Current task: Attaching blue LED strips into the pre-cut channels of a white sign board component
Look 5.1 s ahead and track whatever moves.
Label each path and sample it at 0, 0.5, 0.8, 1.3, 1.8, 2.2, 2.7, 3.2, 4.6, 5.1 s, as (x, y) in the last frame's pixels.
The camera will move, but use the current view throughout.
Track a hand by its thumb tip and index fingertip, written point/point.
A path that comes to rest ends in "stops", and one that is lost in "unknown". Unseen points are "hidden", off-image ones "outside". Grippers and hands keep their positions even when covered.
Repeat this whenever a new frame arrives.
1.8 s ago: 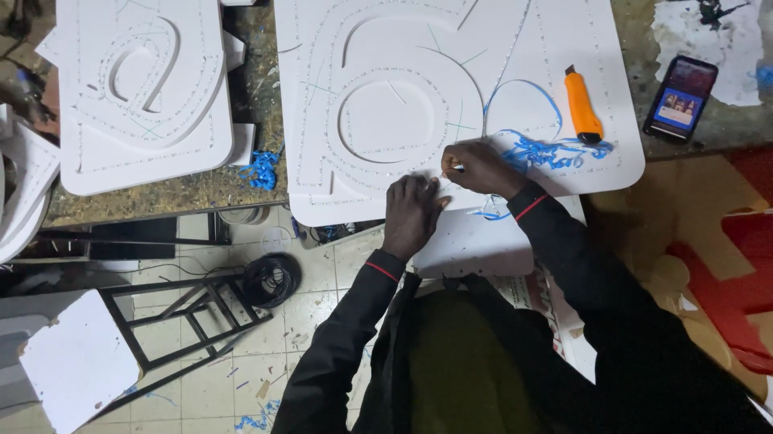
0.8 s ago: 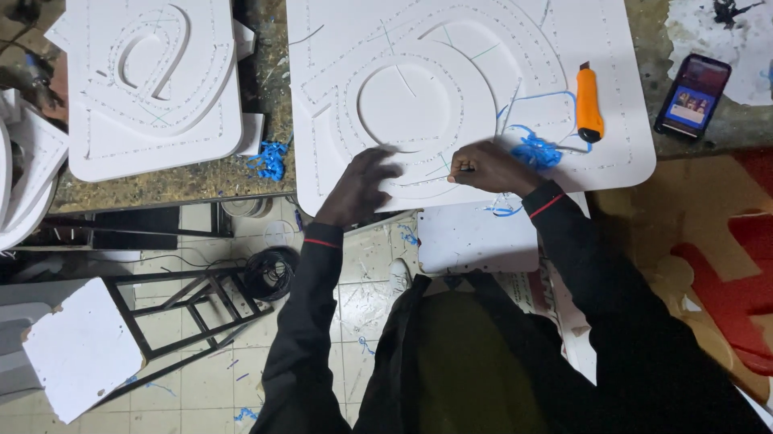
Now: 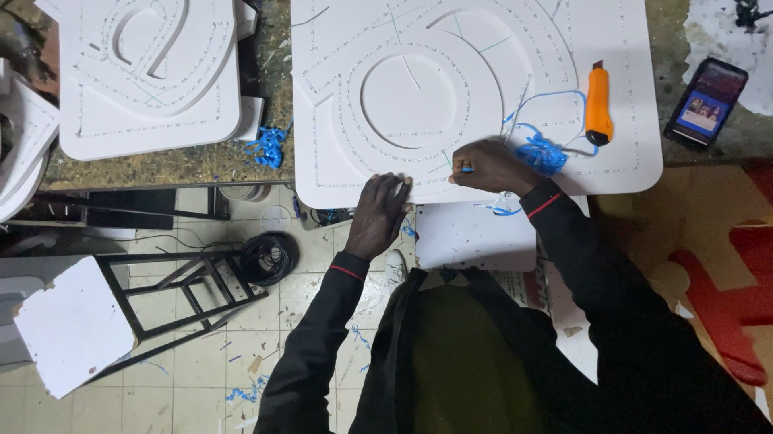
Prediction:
white letter g cutout: (429, 84) (429, 84) (431, 82) (426, 63) stops
LED strip with tangled blue backing: (539, 151) (539, 152) (540, 148) (533, 147) (509, 147) (529, 143) (529, 144) (528, 143) (508, 154) (507, 155)
left hand: (414, 206)/(414, 179) (432, 203)/(428, 181) (423, 194)/(425, 181) (404, 174)/(407, 159) (395, 165)/(397, 154) (395, 167)/(399, 154) (403, 174)/(407, 154) (428, 186)/(417, 153) (440, 160)/(443, 145) (458, 159)/(449, 140)
right hand: (453, 176)/(467, 177) (453, 181)/(464, 178) (456, 182)/(458, 179) (444, 164)/(442, 161) (526, 97)/(517, 88) (436, 155)/(434, 153) (437, 150)/(434, 147) (435, 149)/(433, 148) (459, 128)/(456, 125) (459, 130)/(458, 127)

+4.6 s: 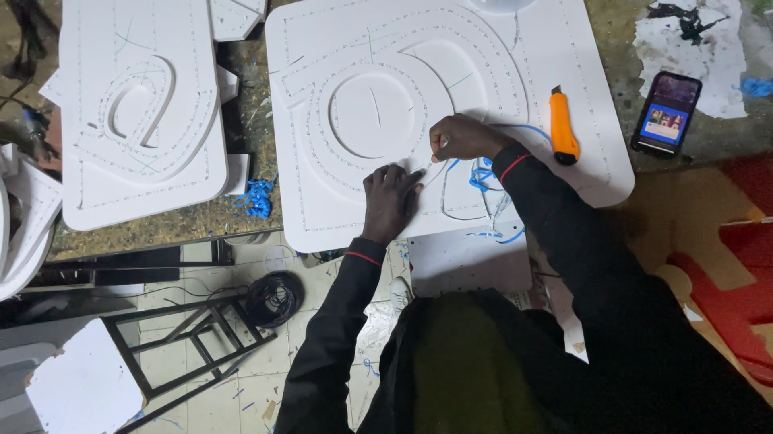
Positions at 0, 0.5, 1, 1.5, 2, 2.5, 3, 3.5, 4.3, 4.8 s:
white letter g cutout: (399, 101) (400, 102) (397, 107) (394, 122) (389, 127) (389, 127) (389, 127) (391, 129) (404, 147) (406, 139)
LED strip with tangled blue backing: (486, 177) (485, 178) (493, 178) (515, 167) (527, 126) (520, 128) (521, 128) (518, 126) (517, 133) (520, 133)
left hand: (421, 190)/(423, 175) (438, 187)/(428, 170) (423, 194)/(414, 152) (399, 214)/(392, 195) (395, 196)/(391, 191) (398, 194)/(395, 185) (402, 187)/(392, 181) (416, 182)/(394, 146) (401, 211)/(395, 172) (389, 191)/(389, 169)
right hand: (435, 158)/(432, 155) (436, 160)/(435, 157) (443, 152)/(441, 151) (535, 132)/(537, 133) (437, 156)/(425, 143) (418, 166)/(422, 167) (412, 168)/(414, 164) (411, 166)/(406, 148) (429, 158)/(427, 154) (435, 169)/(439, 171)

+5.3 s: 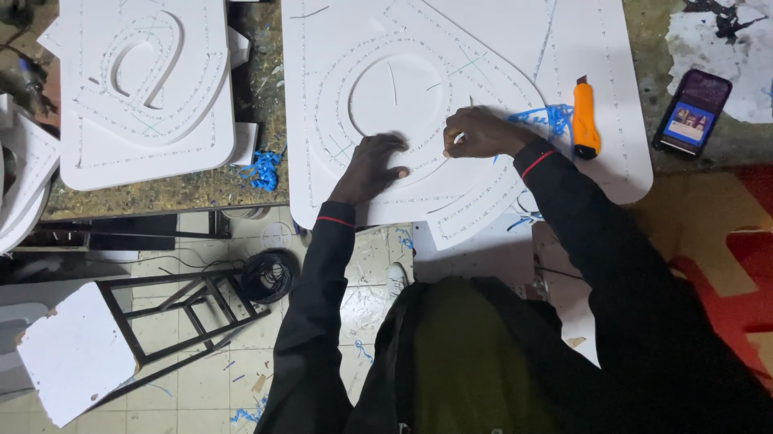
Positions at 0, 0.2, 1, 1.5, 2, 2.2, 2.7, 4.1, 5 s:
LED strip with tangled blue backing: (543, 122) (544, 123) (547, 124) (549, 123) (541, 152) (547, 136) (548, 114) (541, 126) (542, 108)
left hand: (413, 171)/(408, 148) (423, 168)/(411, 137) (430, 163)/(412, 142) (442, 149)/(424, 130) (426, 164)/(412, 144) (417, 163)/(409, 146) (440, 156)/(423, 133) (446, 130)/(424, 121) (471, 135)/(450, 99)
right hand: (450, 152)/(454, 154) (450, 152)/(454, 153) (446, 147)/(445, 144) (444, 147)/(441, 143) (504, 112)/(501, 109) (557, 64)/(553, 70) (466, 138)/(460, 135) (463, 98)/(460, 100) (453, 97)/(456, 80)

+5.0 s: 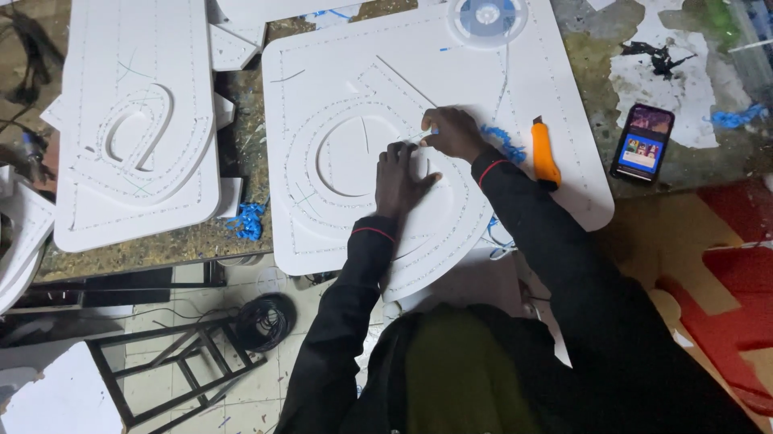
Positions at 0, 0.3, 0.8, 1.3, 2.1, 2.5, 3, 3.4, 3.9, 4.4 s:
white letter g cutout: (389, 178) (384, 184) (379, 175) stops
orange utility knife: (543, 153) (543, 153) (543, 153) (543, 153) (543, 159) (540, 142) (447, 195) (440, 199) stops
LED strip with tangled blue backing: (502, 148) (498, 192) (492, 206) (487, 177) (490, 171) stops
left hand: (441, 176)/(418, 146) (430, 185)/(418, 152) (410, 192)/(402, 177) (419, 174)/(403, 167) (413, 171)/(398, 162) (413, 174)/(404, 163) (421, 174)/(407, 163) stops
right hand: (422, 143)/(424, 127) (437, 136)/(433, 131) (443, 156)/(441, 152) (502, 124)/(491, 115) (512, 149)/(512, 130) (534, 139)/(540, 120) (448, 193)/(453, 165) (442, 213)/(437, 188) stops

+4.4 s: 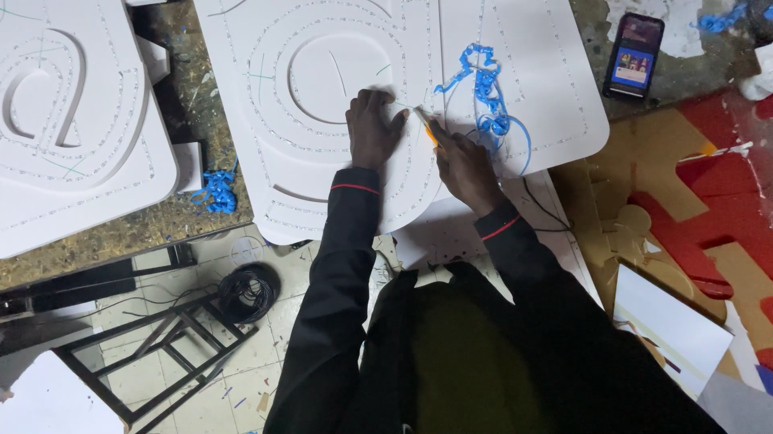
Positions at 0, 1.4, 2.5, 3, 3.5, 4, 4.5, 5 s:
white letter g cutout: (351, 115) (351, 115) (351, 115) (351, 115) (354, 111) (338, 83) (344, 103) (108, 116)
orange utility knife: (434, 136) (433, 130) (465, 67) (524, 65) (475, 92) stops
left hand: (405, 111)/(392, 101) (402, 111)/(391, 101) (403, 125)/(393, 105) (383, 158)/(376, 113) (390, 147)/(374, 108) (375, 141)/(369, 108) (273, 215)/(239, 209) (103, 267)/(103, 260)
right hand: (439, 153)/(429, 123) (439, 150)/(420, 116) (458, 78)/(454, 45) (513, 77)/(520, 53) (426, 135)/(449, 98) (418, 149)/(432, 119) (412, 157)/(408, 132) (216, 139)/(215, 132)

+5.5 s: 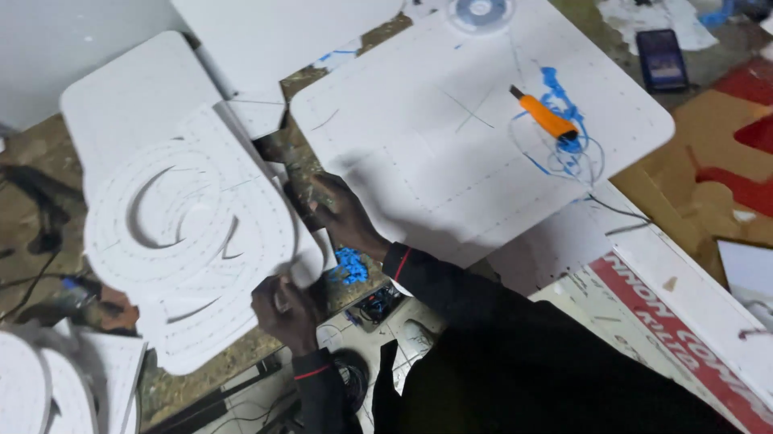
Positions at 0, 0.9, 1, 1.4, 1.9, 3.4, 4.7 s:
orange utility knife: (546, 116) (539, 112) (555, 98) (590, 70) (560, 45) stops
LED strip with tangled blue backing: (562, 135) (562, 135) (575, 131) (566, 132) (540, 147) (578, 137) (547, 134)
clear reel of blue LED strip: (481, 11) (481, 11) (481, 11) (481, 11) (481, 11) (497, 116) (670, 56)
left hand: (283, 279)/(281, 280) (572, 166)/(560, 158) (563, 156)/(556, 149) (562, 121)/(554, 112) (509, 76)/(514, 59) (452, 141)/(451, 129) (514, 141)/(515, 138)
right hand: (310, 204)/(310, 175) (552, 127)/(554, 104) (579, 113)/(569, 100) (583, 99)/(598, 68) (551, 70)/(567, 43) (549, 76)/(549, 41) (686, 51)/(679, 60)

